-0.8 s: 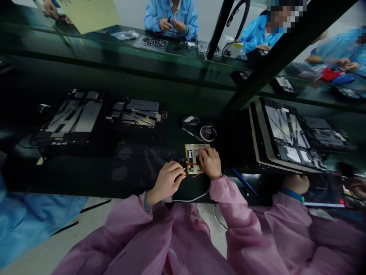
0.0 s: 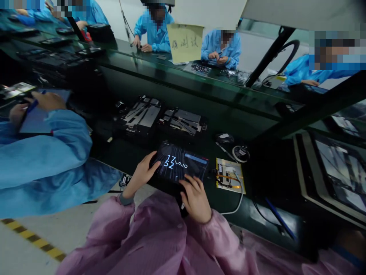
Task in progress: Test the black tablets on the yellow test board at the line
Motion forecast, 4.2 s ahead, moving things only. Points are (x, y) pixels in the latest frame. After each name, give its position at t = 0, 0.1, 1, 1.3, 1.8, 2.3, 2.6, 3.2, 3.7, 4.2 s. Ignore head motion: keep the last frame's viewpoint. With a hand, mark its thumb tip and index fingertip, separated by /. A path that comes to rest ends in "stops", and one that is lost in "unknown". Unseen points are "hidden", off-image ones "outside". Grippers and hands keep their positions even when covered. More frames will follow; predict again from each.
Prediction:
left hand: (158, 161)/(156, 151) (156, 162)/(156, 154) (160, 146)/(164, 152) (156, 146)/(160, 151) (153, 145)/(161, 151) (153, 146)/(161, 150) (160, 151)/(160, 147) (153, 146)/(159, 150) (150, 145)/(159, 148) (151, 145)/(160, 146)
right hand: (186, 190)/(181, 180) (190, 177)/(189, 166) (190, 191)/(190, 177) (189, 166)/(188, 154) (164, 138)/(162, 140) (192, 199)/(186, 198) (217, 230)/(212, 231) (194, 192)/(203, 176) (193, 195)/(198, 180) (176, 193)/(178, 179)

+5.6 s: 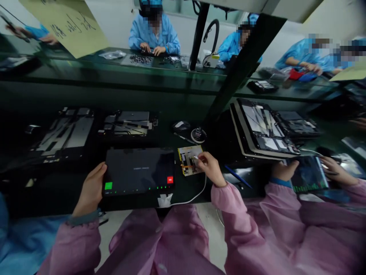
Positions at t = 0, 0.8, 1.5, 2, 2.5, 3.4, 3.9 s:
black tablet: hidden (142, 171) (142, 172) (144, 171) (146, 169) (148, 167) (149, 166)
white USB cable: (203, 190) (197, 193) (196, 195) (198, 192) (202, 187) stops
right hand: (197, 158)/(196, 158) (187, 165)/(186, 168) (185, 164)/(184, 168) (186, 162)/(182, 159) (200, 134)/(199, 128) (200, 134)/(200, 128) (184, 164)/(180, 161)

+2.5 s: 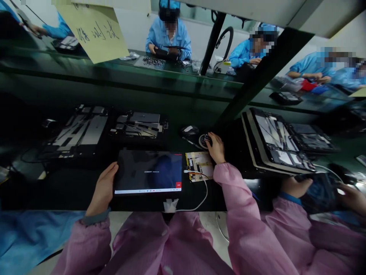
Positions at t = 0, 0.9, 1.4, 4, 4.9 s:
black tablet: (149, 172) (151, 170) (152, 169) (140, 174) (153, 170)
white USB cable: (205, 196) (205, 196) (205, 198) (211, 188) (195, 209)
left hand: (118, 168)/(118, 164) (119, 165)/(120, 161) (118, 164)/(119, 160) (106, 171)/(105, 166) (117, 165)/(118, 162)
right hand: (207, 141)/(207, 134) (207, 141)/(208, 134) (190, 171)/(186, 167) (184, 169)/(186, 173) (186, 171)/(183, 168)

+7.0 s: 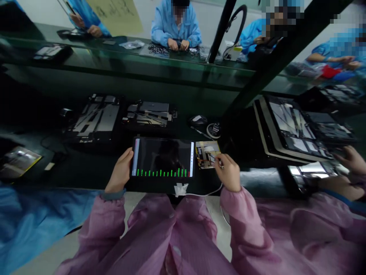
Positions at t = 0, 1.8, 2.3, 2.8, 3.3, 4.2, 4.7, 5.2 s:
black tablet: hidden (156, 164) (155, 165) (154, 166) (162, 157) stops
white USB cable: (217, 189) (219, 183) (209, 185) (218, 186) stops
right hand: (217, 160)/(214, 160) (223, 162)/(219, 156) (209, 152)/(204, 150) (227, 176)/(216, 167) (212, 149)/(205, 145) stops

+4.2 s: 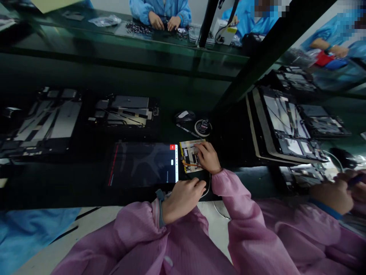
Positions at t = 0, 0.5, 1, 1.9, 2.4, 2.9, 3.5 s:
left hand: (204, 189)/(204, 187) (204, 188)/(205, 186) (204, 187)/(202, 188) (193, 179)/(196, 176) (189, 184)/(192, 182) (184, 163)/(185, 156) (179, 156)/(178, 154)
right hand: (200, 150)/(193, 146) (200, 151)/(193, 146) (200, 151)/(193, 146) (200, 181)/(197, 183) (195, 186)/(193, 188) (213, 160)/(206, 159) (180, 157)/(185, 155)

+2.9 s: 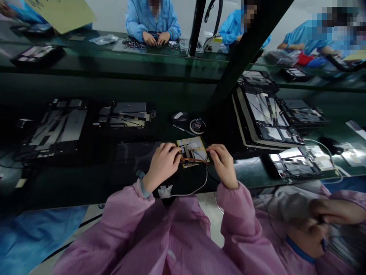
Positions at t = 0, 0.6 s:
right hand: (207, 152)/(201, 152) (178, 153)/(183, 152)

